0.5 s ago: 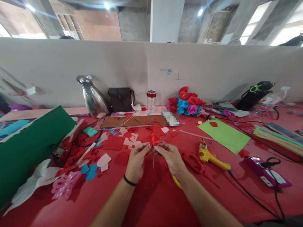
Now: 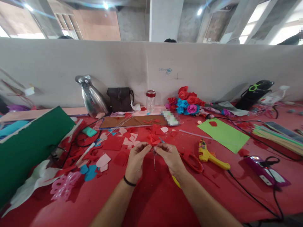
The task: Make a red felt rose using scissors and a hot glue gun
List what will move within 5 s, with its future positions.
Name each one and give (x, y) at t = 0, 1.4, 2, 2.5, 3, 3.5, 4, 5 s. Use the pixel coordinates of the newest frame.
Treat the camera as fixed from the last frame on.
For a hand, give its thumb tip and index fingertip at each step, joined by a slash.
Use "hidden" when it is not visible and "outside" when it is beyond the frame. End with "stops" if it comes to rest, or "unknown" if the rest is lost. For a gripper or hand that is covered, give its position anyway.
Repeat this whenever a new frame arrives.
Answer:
red felt rose on a stem: (153, 139) (154, 139) (150, 148) (147, 141) (153, 143) (153, 144) (148, 134) (151, 136)
yellow hot glue gun: (210, 157) (210, 157) (210, 157) (210, 157) (210, 157) (210, 157) (207, 155) (172, 153)
left hand: (152, 147)/(150, 146) (149, 149)/(149, 144) (155, 154)/(152, 154) (152, 149)/(149, 148) (156, 150)/(156, 149) (156, 149)/(156, 146) (151, 145)/(149, 146) (152, 147)/(150, 148)
right hand: (153, 148)/(153, 149) (154, 148)/(151, 147) (156, 152)/(151, 150) (160, 147)/(157, 147) (165, 141)/(161, 148) (167, 139)/(160, 140) (215, 162)/(210, 151) (167, 160)/(173, 163)

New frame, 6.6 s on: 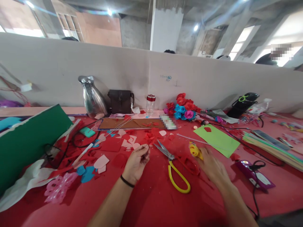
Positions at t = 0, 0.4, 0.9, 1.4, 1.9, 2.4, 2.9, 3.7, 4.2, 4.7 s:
red felt rose on a stem: (149, 137) (151, 136) (154, 138) (152, 137) (150, 141) (153, 146) (149, 139) (150, 140) (151, 142) (151, 148)
yellow hot glue gun: (196, 151) (203, 155) stops
left hand: (150, 148)/(148, 149) (151, 148)/(150, 149) (154, 147)/(152, 148) (152, 146)/(151, 147) (152, 148)/(150, 149) (154, 150)/(154, 148) (152, 147)/(148, 147) (154, 148)/(151, 148) (156, 152)/(153, 148) (142, 141)/(145, 140)
right hand: (196, 155)/(197, 152) (165, 146)/(161, 146) (154, 144)/(155, 144) (156, 146)/(155, 144) (159, 148)/(156, 148) (163, 142)/(161, 145) (159, 145)/(159, 145) (157, 147)/(158, 147) (153, 149)/(154, 149) (153, 150)/(151, 147)

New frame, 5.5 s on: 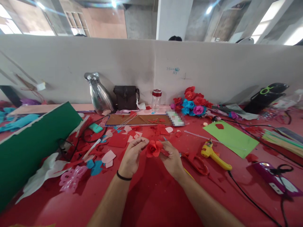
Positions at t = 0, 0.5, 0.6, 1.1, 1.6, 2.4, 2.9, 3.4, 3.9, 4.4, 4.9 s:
red felt rose on a stem: (153, 149) (160, 138) (161, 136) (161, 135) (159, 135) (159, 144) (157, 143) (143, 134) (147, 134) (152, 140) (139, 133)
left hand: (150, 143)/(148, 144) (162, 149)/(160, 147) (162, 147)/(161, 147) (161, 146)/(158, 146) (159, 145)/(156, 146) (162, 149)/(160, 142) (160, 148)/(158, 142) (147, 139)/(143, 136) (148, 141)/(146, 139) (156, 145)/(153, 146) (145, 138)/(141, 136)
right hand: (155, 151)/(152, 149) (158, 145)/(158, 143) (158, 145)/(159, 145) (161, 143)/(162, 145) (167, 141)/(165, 144) (169, 142)/(167, 148) (169, 141)/(167, 147) (164, 141)/(161, 149) (156, 148)/(155, 147) (155, 149)/(151, 156) (147, 161)/(143, 166)

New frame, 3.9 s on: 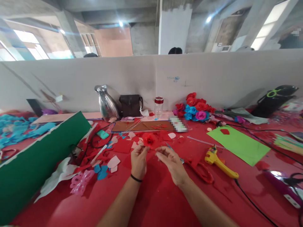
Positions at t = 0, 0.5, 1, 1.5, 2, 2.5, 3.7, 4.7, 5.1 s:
red felt rose on a stem: (149, 140) (153, 145) (142, 139) (102, 134) (80, 138) (133, 131) (124, 130) (139, 136) (141, 136)
red felt petal: hidden hidden hidden hidden hidden (148, 143) (160, 141) (151, 147) (152, 147)
left hand: (150, 147)/(148, 144) (157, 150)/(154, 152) (147, 143)/(144, 142) (109, 138)/(106, 142) (84, 146)/(82, 147) (136, 140)/(132, 140) (123, 137)/(121, 139) (150, 144)/(146, 144) unknown
right hand: (157, 153)/(156, 152) (156, 154)/(152, 161) (149, 166)/(145, 170) (146, 167)/(142, 169) (146, 158)/(145, 160) (151, 148)/(152, 149) (162, 137)/(162, 139) (176, 139)/(171, 132) (188, 135)/(184, 131)

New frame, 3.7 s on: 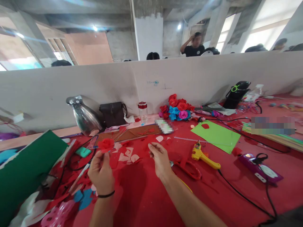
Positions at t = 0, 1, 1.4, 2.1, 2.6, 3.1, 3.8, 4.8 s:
red felt rose on a stem: (106, 145) (124, 148) (127, 147) (130, 146) (130, 147) (133, 148) (133, 148) (137, 152)
red felt petal: (147, 149) (138, 157) (140, 158) (142, 158) (142, 158) (144, 159) (143, 159) (146, 168)
left hand: (105, 153)/(104, 156) (137, 155)/(134, 155) unknown
right hand: (149, 145)/(149, 146) (163, 143)/(158, 137) (175, 136)/(171, 133) (174, 135)/(171, 131) (175, 135)/(171, 132) (172, 135)/(168, 130) (170, 134)/(165, 130) (209, 162)/(202, 151)

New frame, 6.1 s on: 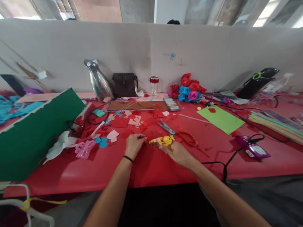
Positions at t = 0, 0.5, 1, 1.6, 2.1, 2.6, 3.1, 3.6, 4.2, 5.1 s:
red felt rose on a stem: (143, 128) (143, 128) (144, 128) (143, 128) (143, 128) (142, 126) (147, 106) (151, 111) (148, 111) (153, 112)
yellow hot glue gun: (163, 141) (163, 141) (165, 139) (166, 141) (160, 152) (176, 138) (209, 131) (199, 130) stops
red felt petal: (148, 141) (148, 141) (150, 140) (150, 140) (149, 137) (149, 138) (153, 119) hidden hidden hidden
left hand: (146, 138)/(146, 139) (146, 141)/(147, 139) (147, 140)/(146, 139) (147, 140)/(146, 139) (147, 140)/(146, 139) (146, 140)/(146, 139) (152, 118)/(149, 118) (156, 120)/(154, 120) (152, 114)/(150, 112) (158, 117)/(156, 117)
right hand: (159, 145)/(162, 151) (158, 144)/(160, 148) (160, 143)/(158, 143) (161, 144)/(161, 143) (169, 149)/(168, 151) (180, 140)/(181, 137) (187, 123)/(183, 117) (156, 121)/(155, 121) (166, 110)/(165, 115) (169, 108)/(166, 113)

